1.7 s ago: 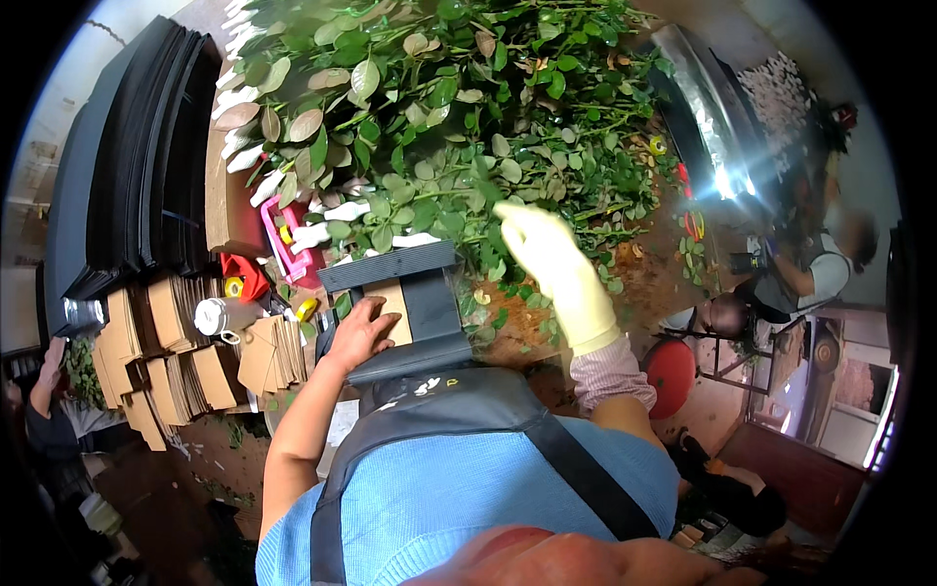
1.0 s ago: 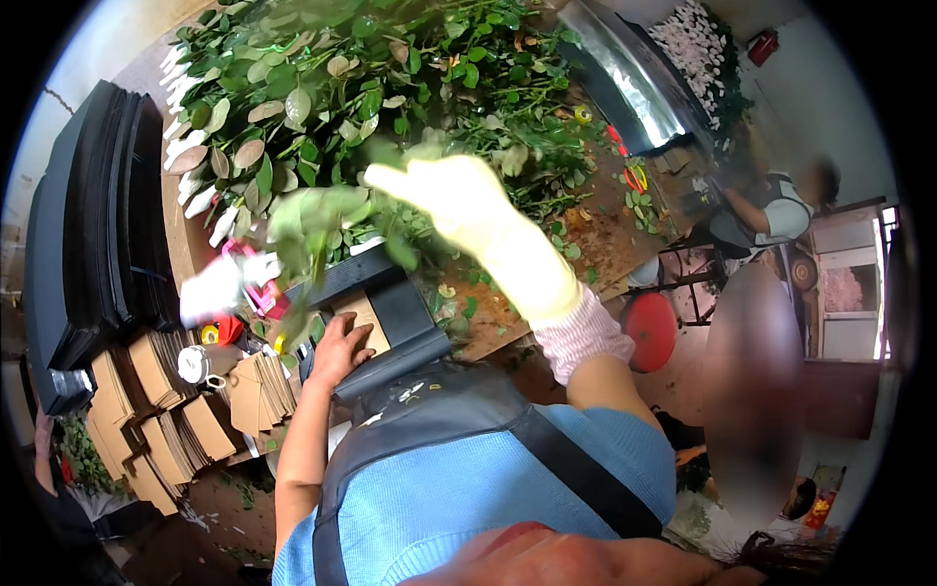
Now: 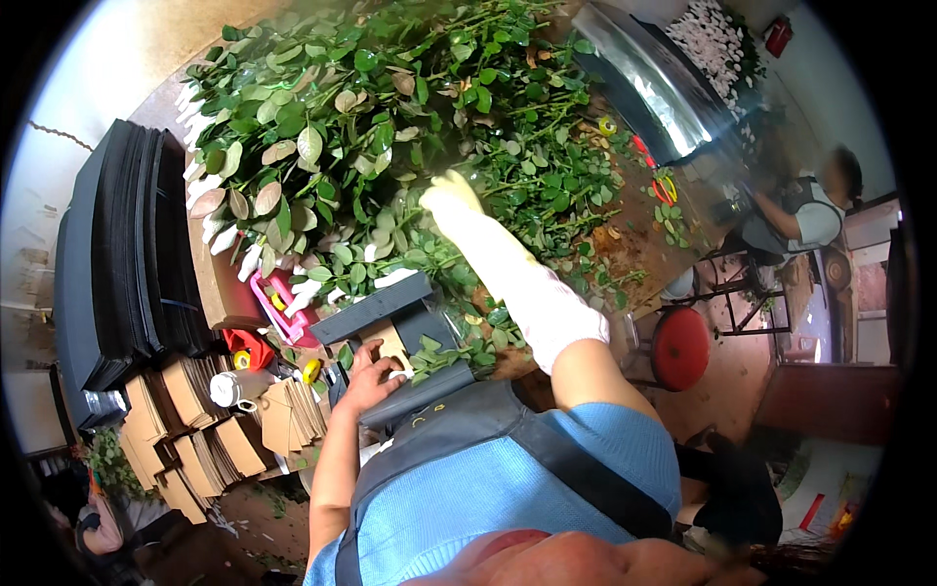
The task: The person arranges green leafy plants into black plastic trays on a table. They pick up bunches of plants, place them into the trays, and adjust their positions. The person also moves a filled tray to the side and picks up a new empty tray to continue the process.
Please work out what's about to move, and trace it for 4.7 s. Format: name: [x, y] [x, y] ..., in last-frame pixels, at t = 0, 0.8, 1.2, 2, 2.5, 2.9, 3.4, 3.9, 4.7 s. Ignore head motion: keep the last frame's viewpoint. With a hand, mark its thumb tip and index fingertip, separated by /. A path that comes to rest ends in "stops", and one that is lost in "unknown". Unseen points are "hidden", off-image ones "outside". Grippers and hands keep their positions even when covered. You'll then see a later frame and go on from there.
leafy rose stem with netted bud: [425, 188] [420, 203] [412, 230] hidden hidden hidden hidden hidden hidden
leafy rose stem with netted bud: hidden hidden hidden [331, 182] [452, 321] [497, 320] [489, 336] stops
leafy rose stem with netted bud: hidden hidden hidden hidden hidden [314, 129] [314, 129] [377, 200] [465, 326]
left hand: [402, 381]/[398, 370] [404, 380]/[401, 369] [409, 381]/[406, 369] [415, 368]/[411, 361] [411, 373]/[394, 337] [410, 372]/[399, 347] [402, 369]/[400, 357] [401, 363]/[392, 354] [403, 363]/[397, 342]
right hand: [434, 210]/[428, 205] [446, 191]/[430, 179] [442, 225]/[417, 205] [387, 153]/[357, 143] [495, 294]/[484, 300] [518, 316]/[514, 309] [375, 121]/[363, 99] [483, 194]/[449, 181] [402, 195]/[384, 185]

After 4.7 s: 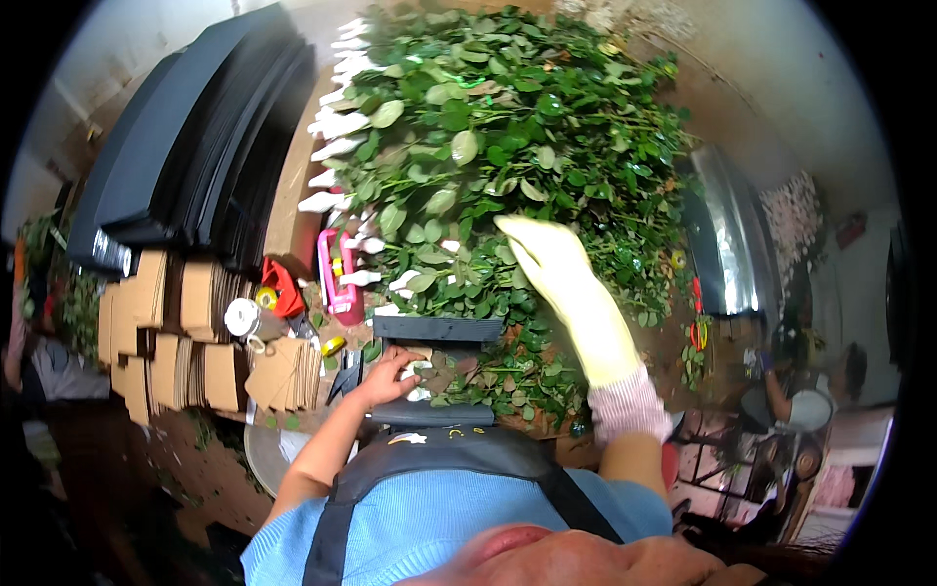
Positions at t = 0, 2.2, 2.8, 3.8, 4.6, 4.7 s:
leafy rose stem with netted bud: hidden [508, 140] [515, 138] [508, 356] [520, 351] [516, 352]
left hand: [417, 380]/[421, 358] [416, 367]/[411, 344] [411, 362]/[405, 339] [411, 359]/[406, 342] [427, 359]/[415, 341] [423, 349]/[409, 339]
right hand: [515, 240]/[504, 222] [523, 157]/[525, 150] [467, 138]/[458, 133] [530, 353]/[527, 342] [441, 347]/[449, 335] [439, 348]/[447, 335]

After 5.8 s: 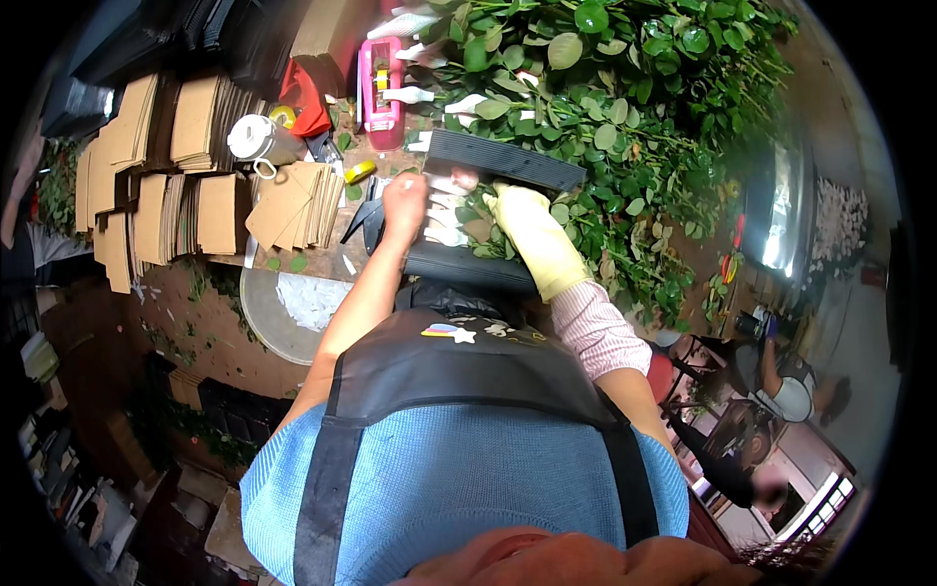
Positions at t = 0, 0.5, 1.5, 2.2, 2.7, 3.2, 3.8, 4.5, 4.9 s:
bunch of white bud nets: [444, 209] [449, 216] [382, 212] [414, 256] [300, 317] hidden hidden hidden hidden
left hand: [419, 175]/[421, 182] [434, 189]/[427, 189] [386, 183]/[392, 191] [434, 228]/[432, 235] [325, 312]/[309, 313] [448, 244]/[439, 195] [446, 229]/[442, 213] [450, 218]/[446, 199] [452, 214]/[448, 202]
right hand: [486, 199]/[499, 188] [490, 214]/[500, 186] [489, 224]/[497, 185] [479, 248]/[478, 241] [480, 248]/[478, 243] [479, 234]/[477, 225] [475, 221]/[479, 215] [460, 217]/[462, 208] [484, 213]/[490, 186]

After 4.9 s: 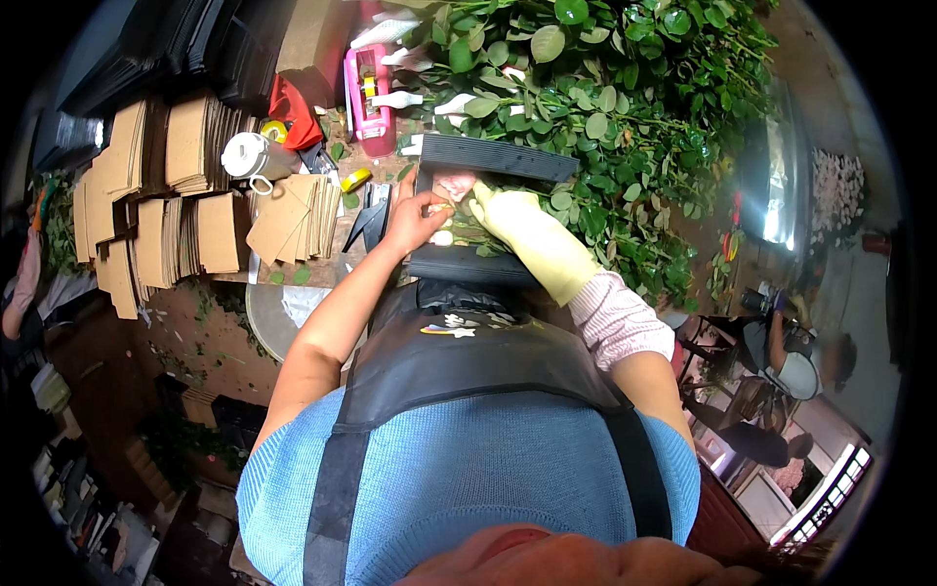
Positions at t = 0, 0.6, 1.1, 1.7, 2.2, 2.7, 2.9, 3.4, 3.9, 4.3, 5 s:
black corrugated sheet: hidden hidden hidden hidden hidden hidden hidden hidden hidden [564, 78] [523, 108]
left hand: [449, 214]/[443, 203] [446, 214]/[426, 188] [453, 206]/[438, 188] [451, 202]/[434, 187] [405, 202]/[395, 192] [537, 265]/[550, 170] [584, 314]/[596, 240] [167, 24]/[124, 21] [181, 32]/outside [436, 200]/[412, 193] [454, 225]/[443, 216]
right hand: [480, 211]/[483, 183] [467, 205]/[467, 207] [482, 196]/[469, 192] [462, 209]/[458, 190] [504, 217]/[489, 192] [610, 265]/[475, 141] [664, 283]/[577, 187] [472, 271]/[476, 242] [551, 236]/[495, 174] [545, 202]/[543, 201] [473, 246]/[467, 239]

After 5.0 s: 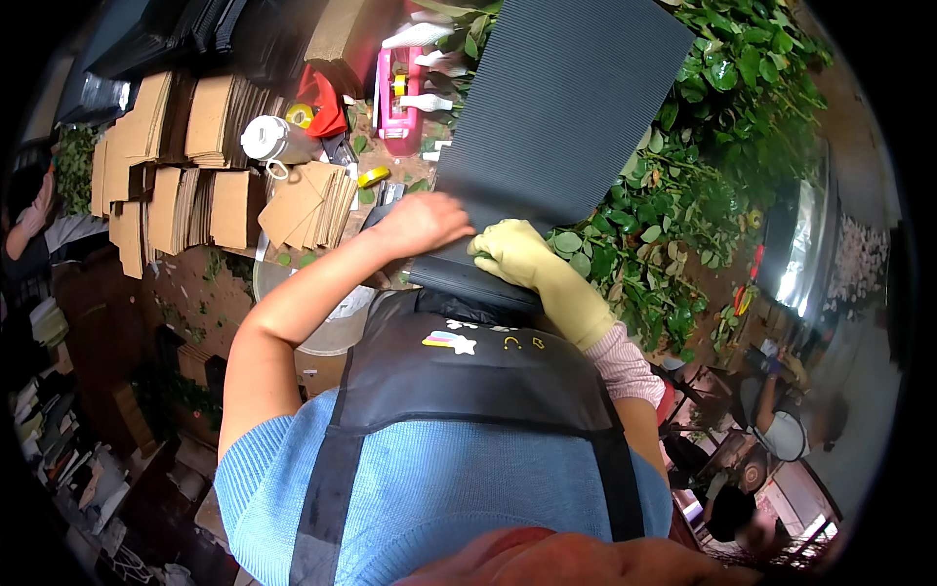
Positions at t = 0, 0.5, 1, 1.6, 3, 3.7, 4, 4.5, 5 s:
black corrugated sheet: [553, 129] [544, 116] [540, 137] [541, 134] [518, 162] [513, 172] stops
brown cardboard piece: [300, 205] [300, 205] [300, 205] [285, 221] [466, 226] [466, 241] [483, 237] stops
left hand: [464, 238]/[454, 226] [480, 244]/[497, 208] [497, 237]/[510, 197] [482, 235]/[489, 194] [475, 246]/[488, 216] [462, 257]/[489, 207] [455, 256]/[481, 204] stops
right hand: [479, 261]/[475, 253] [467, 230]/[470, 191] [344, 215]/[327, 183] [307, 216]/[291, 206] [474, 227]/[487, 237] [473, 225]/[481, 231] [467, 239]/[476, 231] [569, 291]/[566, 302] [590, 257]/[596, 251]

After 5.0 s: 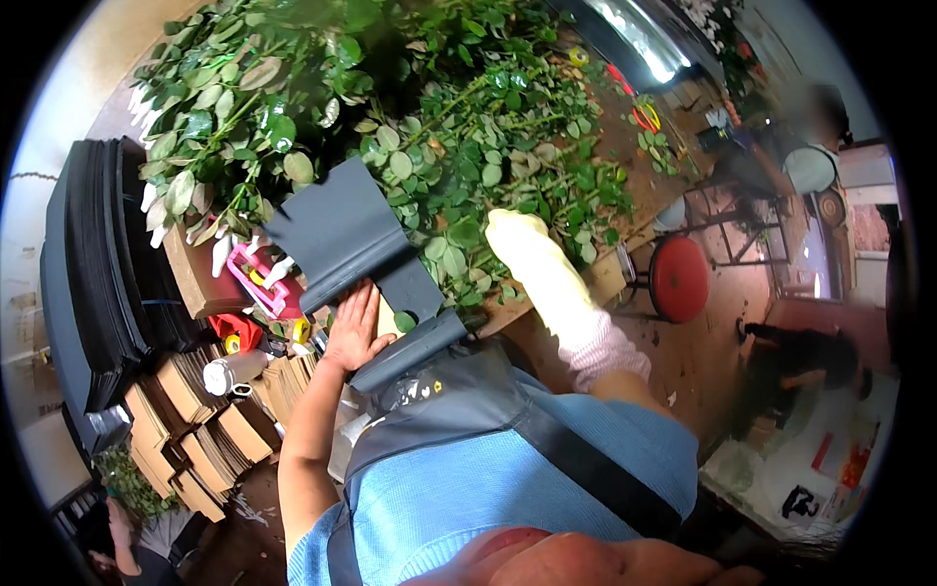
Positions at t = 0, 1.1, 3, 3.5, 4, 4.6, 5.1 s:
leafy rose stem with netted bud: hidden hidden [407, 122] [323, 63] [354, 69] [512, 270] [490, 273]
left hand: [394, 337]/[375, 289] [400, 336]/[388, 309] [401, 336]/[385, 297] [399, 331]/[387, 300] [399, 331]/[388, 303] [400, 340]/[370, 293] [388, 344]/[381, 327]
right hand: [491, 238]/[494, 227] [433, 160]/[439, 158] [402, 132]/[402, 125] [367, 64]/[337, 53] [393, 71]/[390, 62] [530, 265]/[529, 263] [404, 145]/[404, 138]

